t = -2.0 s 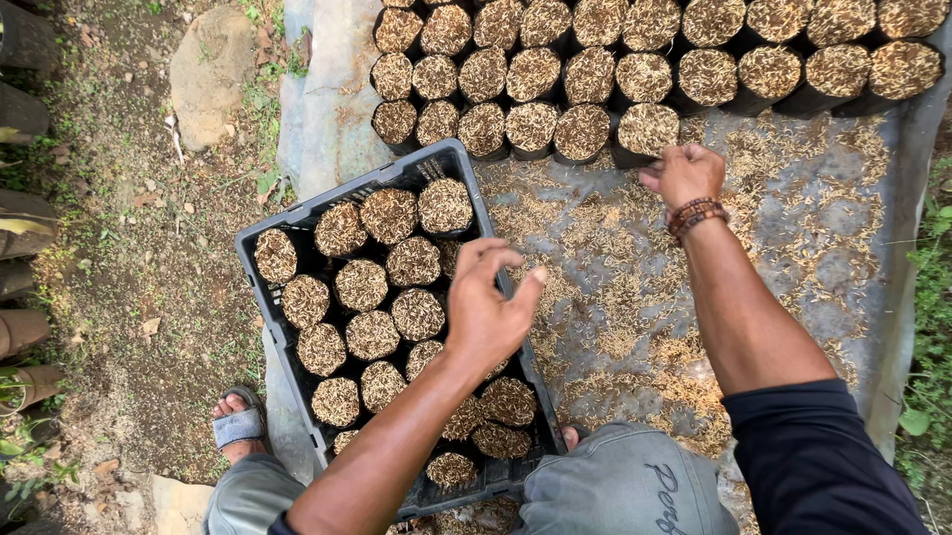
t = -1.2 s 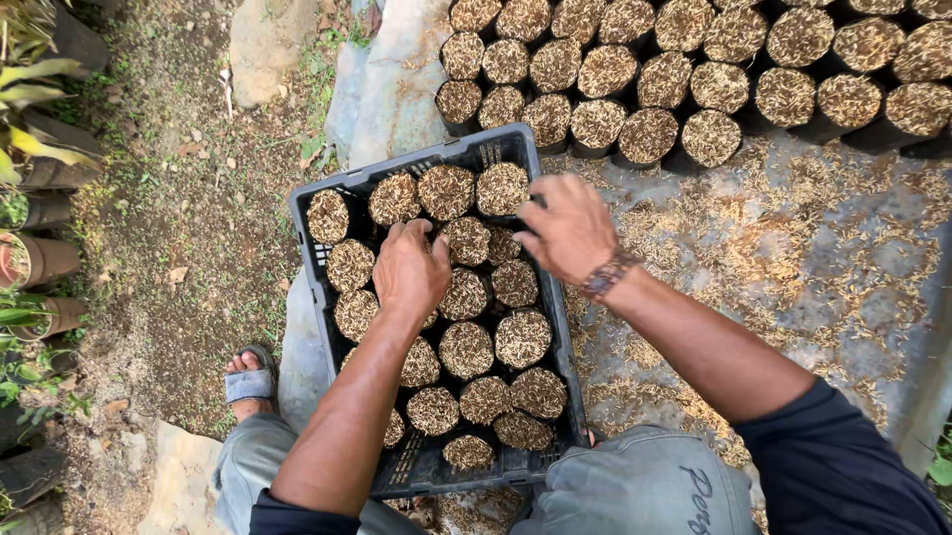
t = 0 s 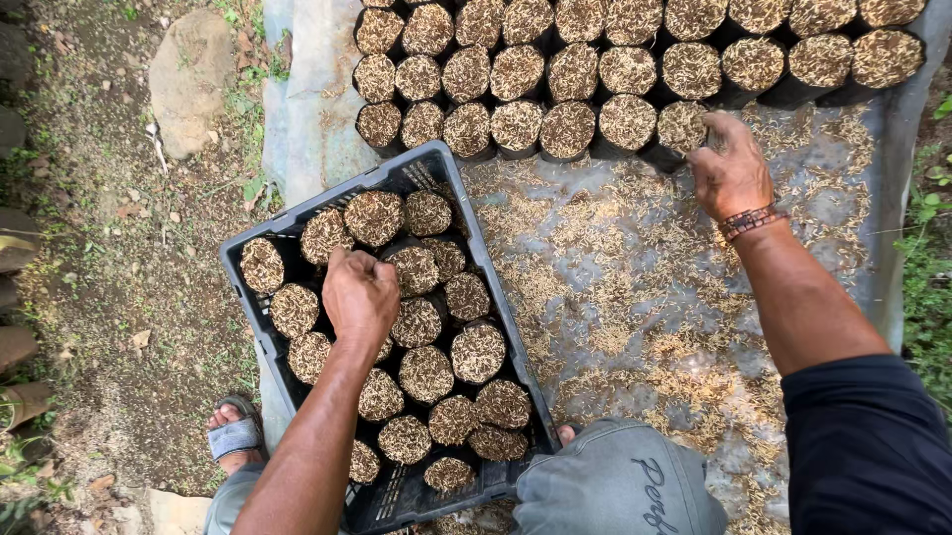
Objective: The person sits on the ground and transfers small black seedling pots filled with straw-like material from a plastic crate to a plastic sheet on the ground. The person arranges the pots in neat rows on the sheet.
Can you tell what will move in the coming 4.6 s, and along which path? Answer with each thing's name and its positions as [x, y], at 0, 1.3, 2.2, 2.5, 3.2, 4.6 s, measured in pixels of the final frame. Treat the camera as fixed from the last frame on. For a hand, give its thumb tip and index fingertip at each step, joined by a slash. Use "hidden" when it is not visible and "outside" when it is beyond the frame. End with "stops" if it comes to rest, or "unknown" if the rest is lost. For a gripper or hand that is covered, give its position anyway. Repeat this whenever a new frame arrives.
black seedling pot with husk filling: [412, 270] [610, 244] [741, 131] [758, 126] stops
black seedling pot with husk filling: [373, 217] [373, 217] [378, 223] [391, 216] [787, 194] [830, 125]
black seedling pot with husk filling: [415, 321] [415, 321] [415, 321] [415, 321] [412, 285] [538, 260]
left hand: [371, 275]/[377, 284] [575, 259]/[566, 249] [391, 246]/[402, 247] [385, 254]/[395, 261] [445, 293]/[430, 261] [507, 252]/[502, 251]
right hand: [698, 157]/[701, 158] [652, 255]/[640, 261] [764, 144]/[763, 155] [652, 194]/[640, 192] [822, 217]/[820, 228] [562, 280]/[563, 294]

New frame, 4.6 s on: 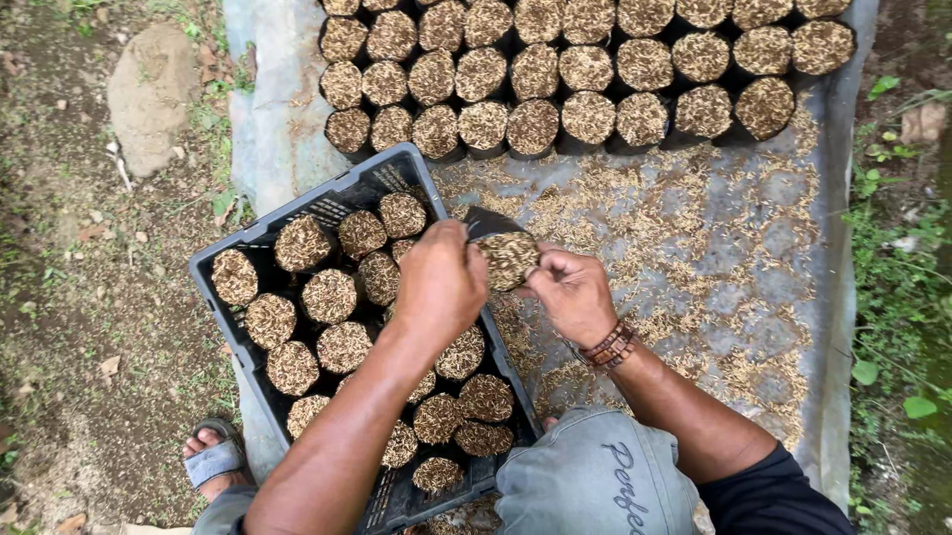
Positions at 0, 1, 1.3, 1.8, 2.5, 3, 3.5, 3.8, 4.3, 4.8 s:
black seedling pot with husk filling: [503, 253] [834, 97] [823, 98] stops
bunch of green weeds: [892, 386] [892, 386] [892, 386] [889, 371] [885, 352] [902, 329] outside [850, 228] outside hidden
left hand: [471, 247]/[467, 247] [526, 299]/[503, 268] [527, 297]/[508, 273] [518, 292]/[504, 264] [524, 297]/[512, 267] [534, 303]/[523, 274] [525, 302]/[514, 274] [522, 304]/[510, 273] [528, 305]/[517, 277] [454, 329]/[443, 309]
right hand: [530, 272]/[532, 285] [831, 123]/[823, 129] [885, 211]/[944, 200] outside [900, 319]/[890, 315] [832, 329]/[852, 323] [944, 322]/[944, 321] [841, 252]/[857, 228] outside unknown

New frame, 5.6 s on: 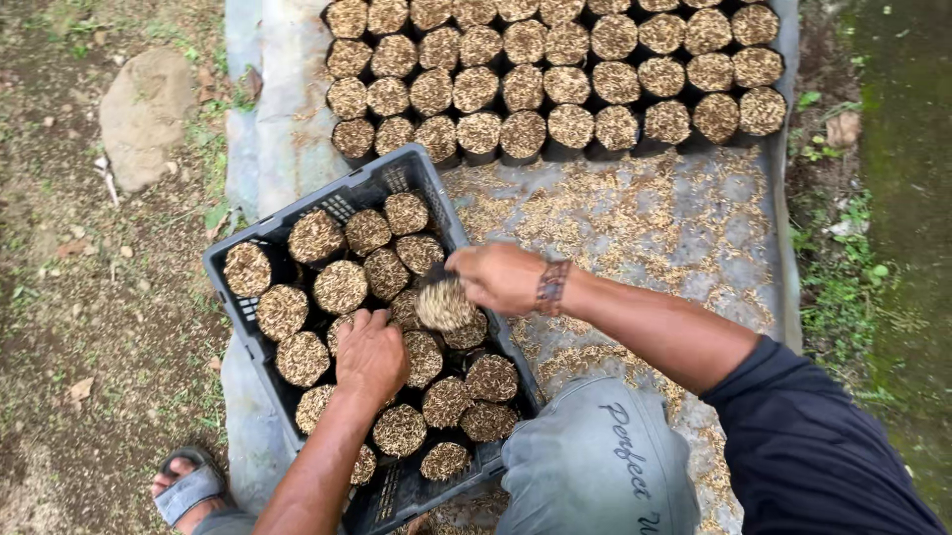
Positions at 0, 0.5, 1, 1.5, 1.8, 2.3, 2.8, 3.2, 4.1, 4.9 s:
black seedling pot with husk filling: [443, 300] [738, 167] [767, 151] stops
black seedling pot with husk filling: [418, 358] [427, 351] [447, 299] [509, 242] [559, 223] [703, 173] [708, 168] [711, 159] stops
black seedling pot with husk filling: [341, 287] [341, 287] [341, 287] [341, 287] [341, 287] [341, 287] [341, 287] [341, 287] [445, 250] [655, 165]
black seedling pot with husk filling: [315, 236] [315, 236] [315, 236] [315, 236] [315, 236] [315, 236] [315, 236] [315, 236] [315, 244] [463, 200]
left hand: [391, 345]/[391, 348] [403, 331]/[408, 321] [414, 310]/[411, 323] [467, 256]/[471, 274] [534, 237]/[534, 250] [560, 275]/[550, 262] [539, 286]/[527, 270] [437, 289]/[425, 277] [306, 259]/[313, 275] [446, 223]/[453, 239]
right hand: [476, 282]/[480, 287] [752, 185]/[749, 195] [774, 173]/[762, 182] [610, 225]/[602, 226] [579, 244]/[575, 255] [731, 182]/[728, 191] [673, 175]/[724, 188] [647, 173]/[679, 187] [485, 247]/[493, 261] [640, 179]/[645, 196]

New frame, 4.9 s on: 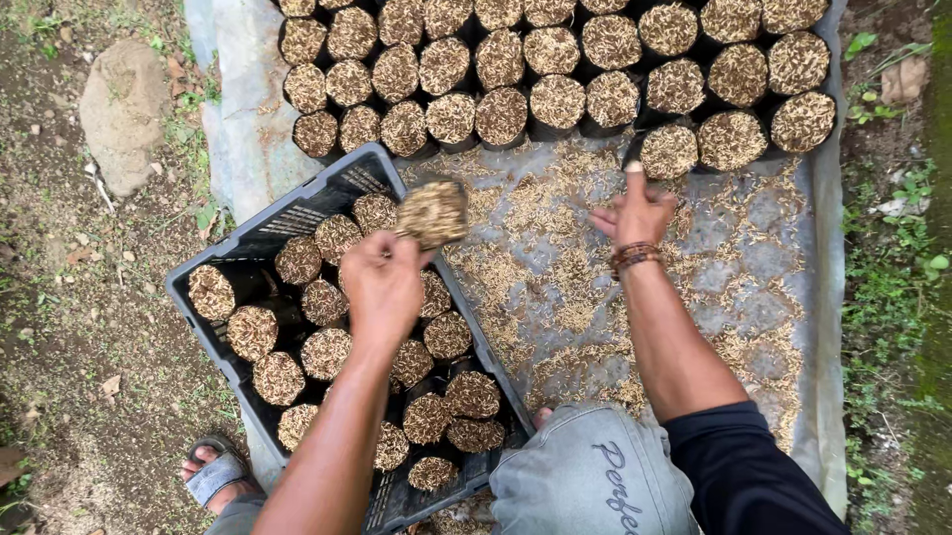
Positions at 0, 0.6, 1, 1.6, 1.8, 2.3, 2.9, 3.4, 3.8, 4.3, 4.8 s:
black seedling pot with husk filling: [665, 153] [672, 154] [670, 151] [684, 146] stops
black seedling pot with husk filling: [433, 214] [593, 168] [609, 161] [627, 153] stops
black seedling pot with husk filling: [327, 354] [327, 354] [327, 354] [327, 354] [327, 354] [356, 341] [562, 169] [566, 154] [574, 155] stops
black seedling pot with husk filling: [253, 333] [253, 333] [253, 333] [253, 333] [253, 333] [253, 333] [284, 324] [370, 229] [499, 174] [516, 166] [515, 167]
left hand: [407, 249]/[414, 270] [577, 187]/[572, 203] [617, 189]/[611, 196] [469, 228]/[472, 221] [280, 285]/[278, 281] [238, 354]/[235, 354] [251, 338]/[256, 339] [333, 254]/[338, 267] [496, 208]/[489, 208] [516, 186]/[513, 194] [416, 283]/[413, 271]
right hand: [646, 172]/[652, 190] [656, 159]/[677, 177] [678, 163]/[689, 171] [559, 217]/[557, 215] [396, 313]/[404, 312] [390, 323]/[410, 336] [589, 191]/[579, 202] [565, 180]/[554, 187] [574, 179]/[568, 183] [572, 177]/[565, 185] [478, 207]/[471, 218]

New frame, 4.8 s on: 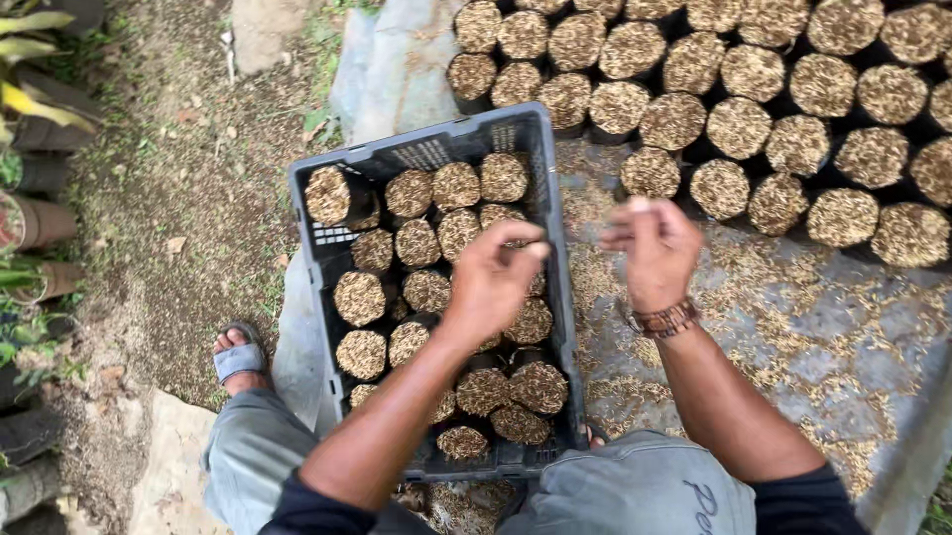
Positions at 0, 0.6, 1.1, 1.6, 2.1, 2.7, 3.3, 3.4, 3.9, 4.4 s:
black seedling pot with husk filling: [329, 196] [347, 202] [751, 250] outside outside stops
black seedling pot with husk filling: [360, 297] [364, 304] [371, 300] [424, 230] [681, 278] [802, 320] [904, 297] [900, 298] stops
left hand: [539, 257]/[537, 244] [338, 292]/[341, 291] [351, 281]/[353, 273] [373, 230]/[379, 246] [638, 266]/[642, 277] [731, 332]/[719, 289] [585, 280]/[584, 255] [562, 275]/[561, 253] [456, 316]/[457, 287] [461, 385]/[448, 389]
right hand: [632, 206]/[617, 214] [366, 195]/[384, 210] [773, 277]/[757, 294] outside [791, 328]/[768, 329] [817, 361]/[805, 358] [900, 323]/[888, 336] [901, 316]/[889, 331] [614, 343]/[619, 335] [538, 351]/[555, 362]

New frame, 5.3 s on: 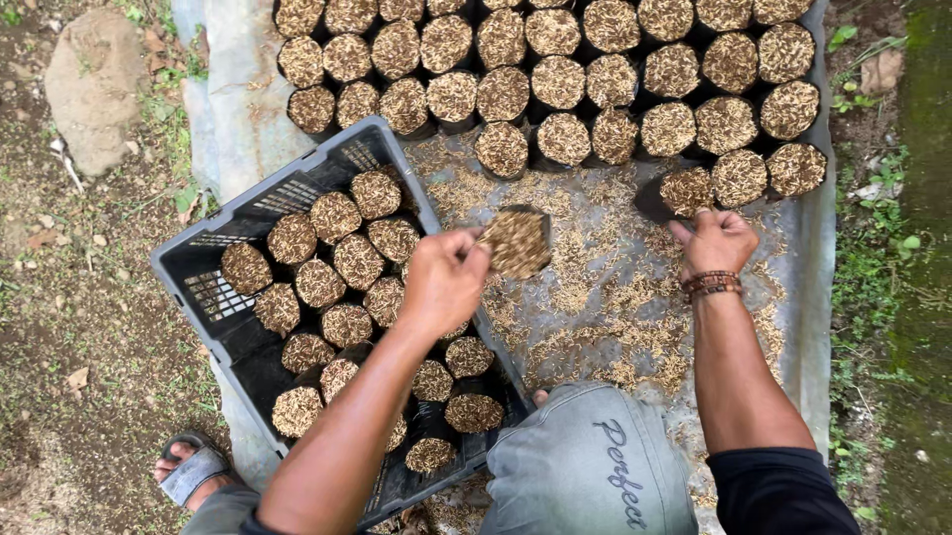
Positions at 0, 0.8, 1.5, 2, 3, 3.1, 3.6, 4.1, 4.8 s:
black seedling pot with husk filling: [681, 193] [684, 179] [679, 179] [691, 177] stops
black seedling pot with husk filling: [515, 242] [623, 183] [622, 185] [634, 180] stops
black seedling pot with husk filling: [473, 413] [473, 413] [473, 413] [473, 413] [473, 413] [473, 413] [473, 408] [464, 396] [578, 218]
black seedling pot with husk filling: [341, 380] [341, 380] [341, 380] [341, 380] [341, 380] [342, 381] [348, 384] [356, 377] [364, 321]
left hand: [485, 248]/[473, 279] [607, 193]/[605, 207] [618, 193]/[604, 210] [638, 196]/[621, 193] [557, 214]/[551, 200] [497, 227]/[494, 208] [323, 385]/[313, 366] [306, 388]/[303, 393] [308, 342]/[312, 360]
right hand: [704, 209]/[704, 218] [691, 199]/[692, 202] [686, 193]/[677, 199] [761, 196]/[751, 198] [807, 202]/[787, 205] [722, 213]/[712, 216] [460, 402]/[471, 374] [459, 376]/[470, 369] [609, 238]/[607, 247]

